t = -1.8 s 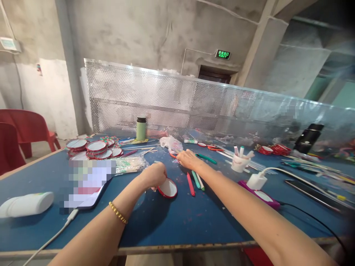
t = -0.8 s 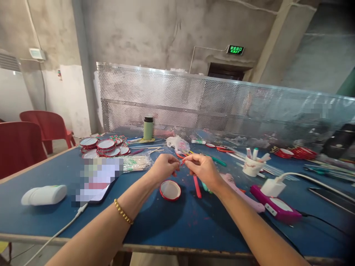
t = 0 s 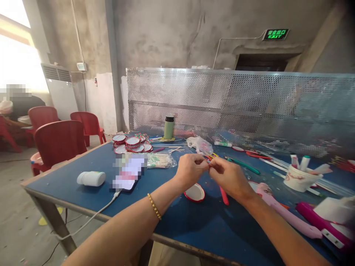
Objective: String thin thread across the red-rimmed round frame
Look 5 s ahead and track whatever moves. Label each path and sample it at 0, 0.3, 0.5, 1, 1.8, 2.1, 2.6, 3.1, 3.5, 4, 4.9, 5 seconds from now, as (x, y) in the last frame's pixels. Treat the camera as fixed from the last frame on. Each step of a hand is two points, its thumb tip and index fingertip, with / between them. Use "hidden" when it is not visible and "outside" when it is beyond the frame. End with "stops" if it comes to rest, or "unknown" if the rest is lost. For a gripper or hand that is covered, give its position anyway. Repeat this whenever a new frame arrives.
red-rimmed round frame: (195, 193) (195, 193) (195, 193) (195, 193) (211, 170) (215, 173) (214, 173) (214, 173) (202, 156) (206, 163) (202, 156) (202, 156)
thin red elastic thread: (209, 165) (212, 162) (214, 161) (233, 165) (214, 171) (215, 174) (215, 174) (215, 174) (203, 155) (206, 162) (202, 156) (202, 156)
left hand: (206, 165)/(206, 170) (212, 162)/(210, 166) (215, 167)/(208, 170) (201, 195)/(200, 179) (209, 181)/(209, 165) (210, 185)/(215, 165) (213, 185)/(218, 164) (212, 184)/(218, 166) (206, 165)/(202, 152) (213, 175)/(205, 164) (201, 158)/(201, 159) (201, 158)/(201, 159)
right hand: (211, 169)/(211, 172) (220, 164)/(218, 164) (232, 164)/(233, 167) (230, 164)/(220, 152) (211, 172)/(207, 159) (208, 176)/(207, 165) (210, 173)/(207, 165) (210, 171)/(207, 167) (214, 162)/(209, 163) (210, 163)/(210, 172) (214, 161)/(208, 164) (214, 161)/(207, 164)

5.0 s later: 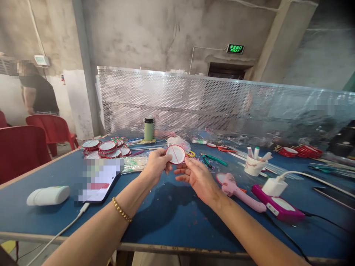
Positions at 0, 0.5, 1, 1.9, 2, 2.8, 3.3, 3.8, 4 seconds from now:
red-rimmed round frame: (175, 154) (177, 155) (180, 157) (179, 156) (179, 156) (181, 158) (178, 165) (177, 163) (177, 163)
thin red elastic thread: (175, 154) (176, 155) (178, 156) (178, 155) (178, 156) (180, 158) (177, 165) (175, 162) (176, 163)
left hand: (174, 157)/(174, 158) (175, 158)/(176, 158) (177, 158)/(176, 160) (177, 158)/(177, 159) (177, 158)/(177, 159) (178, 160)/(175, 162) (173, 167)/(172, 169) (171, 164)/(170, 166) (171, 164)/(170, 165)
right hand: (185, 158)/(180, 161) (184, 158)/(180, 162) (190, 154)/(181, 156) (188, 157)/(182, 163) (187, 158)/(182, 163) (204, 147)/(201, 148) (202, 162)/(204, 163) (199, 163)/(199, 160) (199, 162)/(200, 159)

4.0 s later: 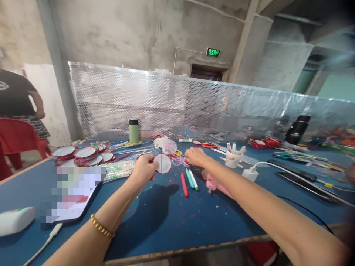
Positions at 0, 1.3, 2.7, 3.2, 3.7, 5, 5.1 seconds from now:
red-rimmed round frame: (162, 164) (156, 186) (156, 186) (163, 188) (170, 190) (164, 193) (165, 194)
thin red elastic thread: (161, 164) (155, 187) hidden hidden hidden (164, 194) (165, 195)
thin purple elastic thread: hidden (166, 160) hidden hidden hidden (174, 208) (174, 210)
left hand: (157, 165)/(155, 167) (165, 163)/(167, 166) (167, 196)/(157, 171) (158, 180)/(158, 174) (172, 207)/(171, 181) (165, 206)/(161, 177) (165, 209)/(161, 178)
right hand: (185, 160)/(186, 157) (166, 165)/(169, 174) unknown

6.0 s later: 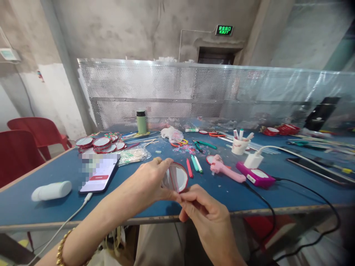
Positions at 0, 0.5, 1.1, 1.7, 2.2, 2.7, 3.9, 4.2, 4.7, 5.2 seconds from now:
red-rimmed round frame: (175, 178) (175, 182) (178, 186) (173, 181) (166, 181) stops
thin red elastic thread: (176, 178) (178, 182) (175, 187) (172, 181) (164, 180) stops
thin purple elastic thread: (174, 185) (172, 183) (174, 187) (170, 181) (162, 181) (161, 179) (164, 182) stops
left hand: (176, 195)/(173, 166) (177, 198)/(174, 169) (176, 207)/(183, 166) (173, 182)/(169, 189) (166, 181)/(162, 190) (164, 178)/(161, 188) (164, 182)/(161, 190) (163, 182)/(160, 190) (162, 181)/(159, 189) (162, 181)/(161, 187)
right hand: (179, 198)/(178, 205) (179, 195)/(180, 206) (183, 179)/(177, 179) (205, 147)/(202, 151) (206, 150)/(207, 147) (204, 151)/(204, 148) (184, 145)/(184, 142) (181, 148)/(181, 145) (178, 149)/(179, 146) (177, 146)/(178, 149)

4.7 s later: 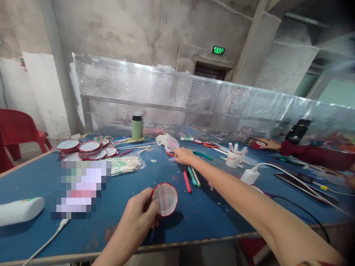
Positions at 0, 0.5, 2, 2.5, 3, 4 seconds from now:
red-rimmed round frame: (164, 199) (164, 198) (160, 206) (160, 206) (160, 206) outside
thin red elastic thread: (164, 199) (164, 198) (158, 206) (158, 206) (159, 206) outside
thin purple elastic thread: (162, 199) (162, 198) (157, 206) (157, 206) (157, 206) outside
thin light blue elastic thread: hidden (172, 157) (210, 221) (214, 242) outside outside
left hand: (159, 200)/(156, 210) (159, 200)/(158, 207) (197, 239)/(199, 235) (192, 246)/(199, 252) (167, 226)/(156, 195) outside

